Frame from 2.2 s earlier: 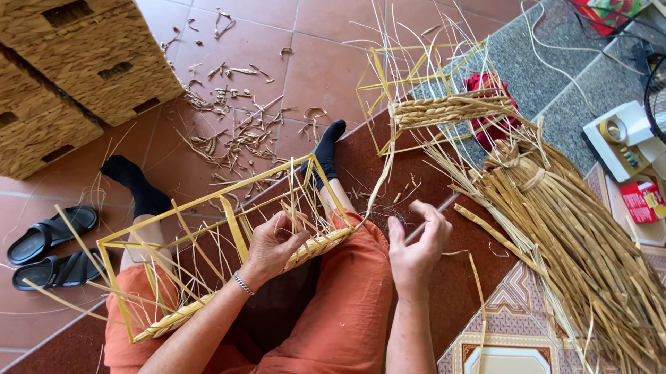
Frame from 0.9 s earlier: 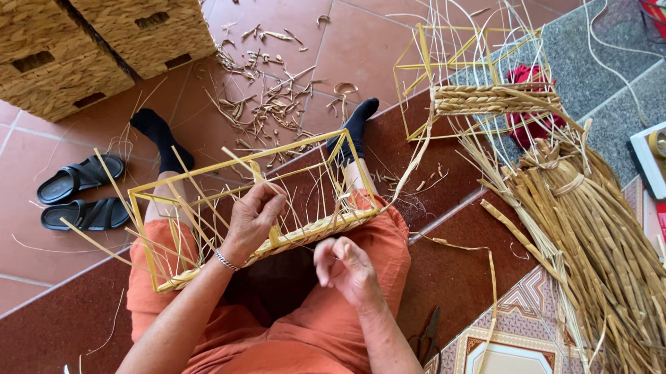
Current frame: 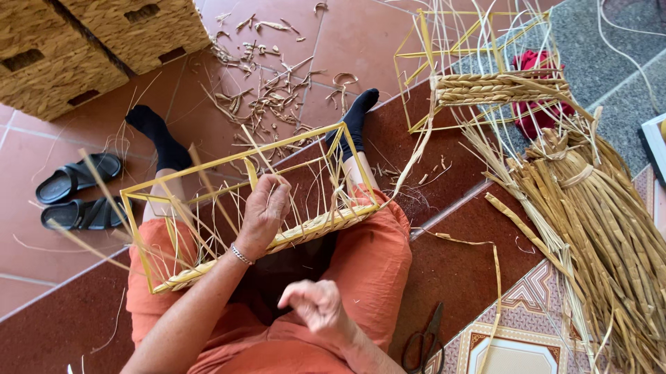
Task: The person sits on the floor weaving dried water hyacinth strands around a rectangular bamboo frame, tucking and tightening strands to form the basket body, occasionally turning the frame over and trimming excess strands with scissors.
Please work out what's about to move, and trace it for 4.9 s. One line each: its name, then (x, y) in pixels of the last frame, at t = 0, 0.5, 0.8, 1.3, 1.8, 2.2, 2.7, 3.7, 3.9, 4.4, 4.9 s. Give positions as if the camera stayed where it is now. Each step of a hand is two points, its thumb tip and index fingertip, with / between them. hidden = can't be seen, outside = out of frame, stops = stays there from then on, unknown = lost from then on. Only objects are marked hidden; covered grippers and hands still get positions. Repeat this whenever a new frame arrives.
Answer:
left hand: (286, 187)/(288, 189) (296, 243)/(292, 195) (331, 232)/(325, 201) (351, 221)/(344, 210) (315, 228)/(311, 223) (307, 247)/(312, 240) (310, 245)/(311, 242) (324, 204)/(321, 205) (303, 177)/(298, 177) (296, 157)/(295, 156) (303, 236)/(297, 226)
right hand: (289, 293)/(287, 298) (344, 251)/(359, 230) (337, 217)/(340, 195) (322, 234)/(342, 185) (337, 235)/(337, 233) (334, 235)/(333, 228) (336, 233)/(339, 227) (383, 208)/(389, 203) (371, 206)/(387, 186) (377, 219)/(393, 206) (356, 210)/(357, 207)

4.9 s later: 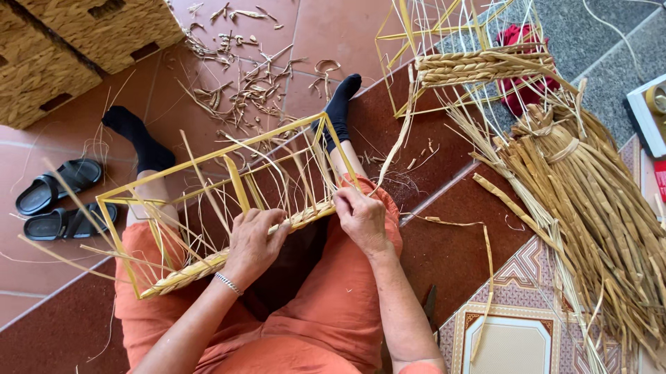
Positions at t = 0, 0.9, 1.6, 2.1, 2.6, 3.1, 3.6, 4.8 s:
dark metal scissors: (430, 310) (430, 310) (430, 310) (430, 310) (430, 310) (430, 310) (430, 310) (326, 278)
left hand: (285, 226)/(279, 217) (297, 216)/(285, 202) (288, 215)/(282, 209) (294, 208)/(288, 208) (282, 201)/(281, 200) (267, 256)/(250, 235) (289, 240)/(295, 238) (282, 236)/(289, 233)
right hand: (338, 196)/(339, 194) (328, 195)/(338, 179) (304, 199)/(300, 196) (326, 214)/(324, 203) (293, 208)/(294, 206) (318, 227)/(320, 226) (369, 291)/(372, 279) (348, 272)/(309, 267)

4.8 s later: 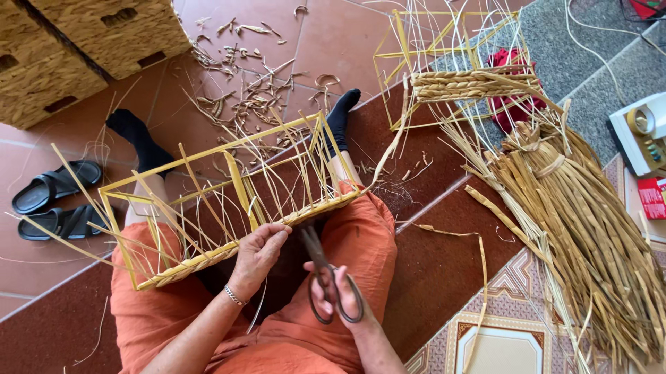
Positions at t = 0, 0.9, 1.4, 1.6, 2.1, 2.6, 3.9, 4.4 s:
rectangular yellow basket frame with woven base: (234, 203) (236, 196) (244, 189) (244, 189) (232, 190) (221, 190) (239, 193) (227, 175)
dark metal scissors: (326, 273) (312, 251) (409, 267) (419, 286) (415, 285) stops
left hand: (282, 236)/(289, 233) (292, 235)/(298, 232) (230, 302)/(217, 307) (170, 292)/(151, 290) (181, 231)/(173, 214) (159, 239)/(160, 228) (159, 274)/(154, 266) (133, 236)/(121, 219)
right hand: (346, 269)/(308, 266) (324, 237)/(296, 247) (401, 269)/(414, 256) (407, 286)/(420, 278) (390, 255)/(398, 247) (190, 244)/(196, 192) (205, 258)/(197, 246) (190, 234)/(183, 205)

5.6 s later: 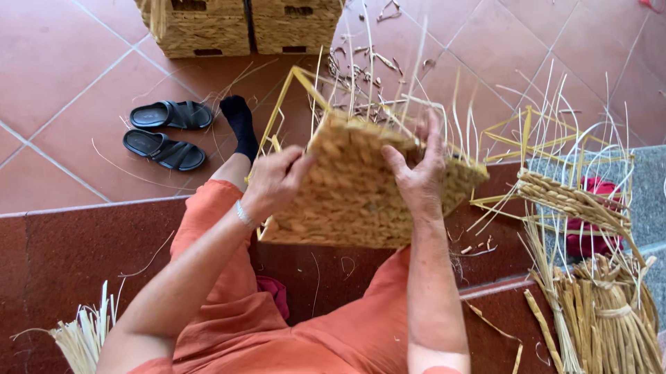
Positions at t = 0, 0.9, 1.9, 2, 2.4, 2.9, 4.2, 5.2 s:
rectangular yellow basket frame with woven base: (364, 171) (367, 161) (372, 165) (373, 164) (375, 163) (377, 160) (371, 92) (271, 190)
left hand: (307, 159)/(302, 165) (326, 129)/(306, 120) (305, 110)/(303, 122) (308, 110)/(304, 122) (317, 110)/(312, 122) (322, 111)/(312, 123) (255, 105)/(246, 92) (50, 244)/(94, 215)
right hand: (390, 151)/(428, 119) (336, 253)/(327, 251) (313, 240)/(321, 257) (314, 245)/(323, 262) (315, 249)/(315, 251) (305, 232)/(308, 227) (512, 147)/(511, 130) (474, 288)/(457, 227)

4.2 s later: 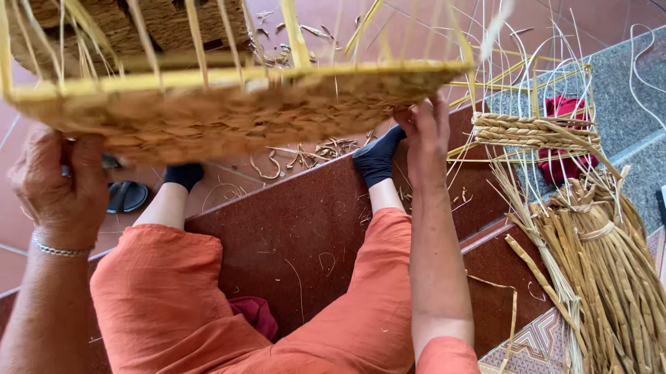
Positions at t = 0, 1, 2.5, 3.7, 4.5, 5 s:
rectangular yellow basket frame with woven base: (245, 88) (95, 274) (351, 262) (343, 249) (345, 96) (314, 147)
left hand: (101, 147)/(83, 135) outside (299, 360)/(300, 351) (275, 337)/(284, 326) (207, 124)/(223, 141) (231, 189)/(250, 199)
right hand: (420, 108)/(421, 86) (348, 322)/(340, 237) (475, 230)/(458, 230) (475, 225)/(459, 213) (470, 88)/(457, 78) (419, 147)/(412, 143)

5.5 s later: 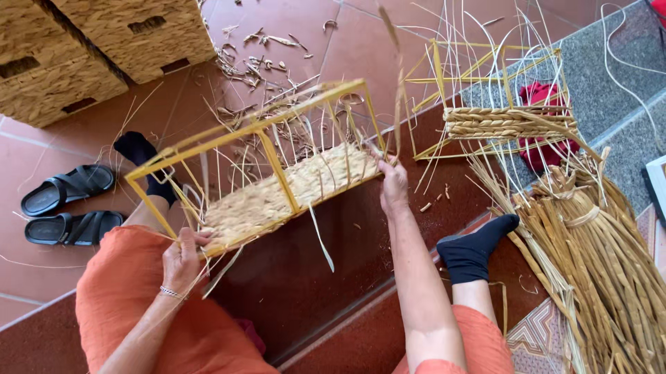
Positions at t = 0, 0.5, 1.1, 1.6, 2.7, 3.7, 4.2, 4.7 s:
rectangular yellow basket frame with woven base: (271, 175) (260, 188) (231, 271) (219, 303) (239, 245) (255, 274) (260, 257) (245, 240)
left hand: (190, 224)/(209, 238) (167, 237)/(192, 257) (87, 313)/(118, 301) (38, 338)/(94, 325) (94, 334)/(86, 328) (400, 200)/(455, 179) (428, 213)/(438, 203) (359, 213)/(360, 208)
right hand: (380, 158)/(375, 151) (386, 173)/(382, 164) (386, 250)/(387, 231) (380, 269)/(372, 251) (387, 227)/(382, 224) (410, 272)/(405, 274) (410, 231)/(416, 206) (407, 207)/(404, 201)

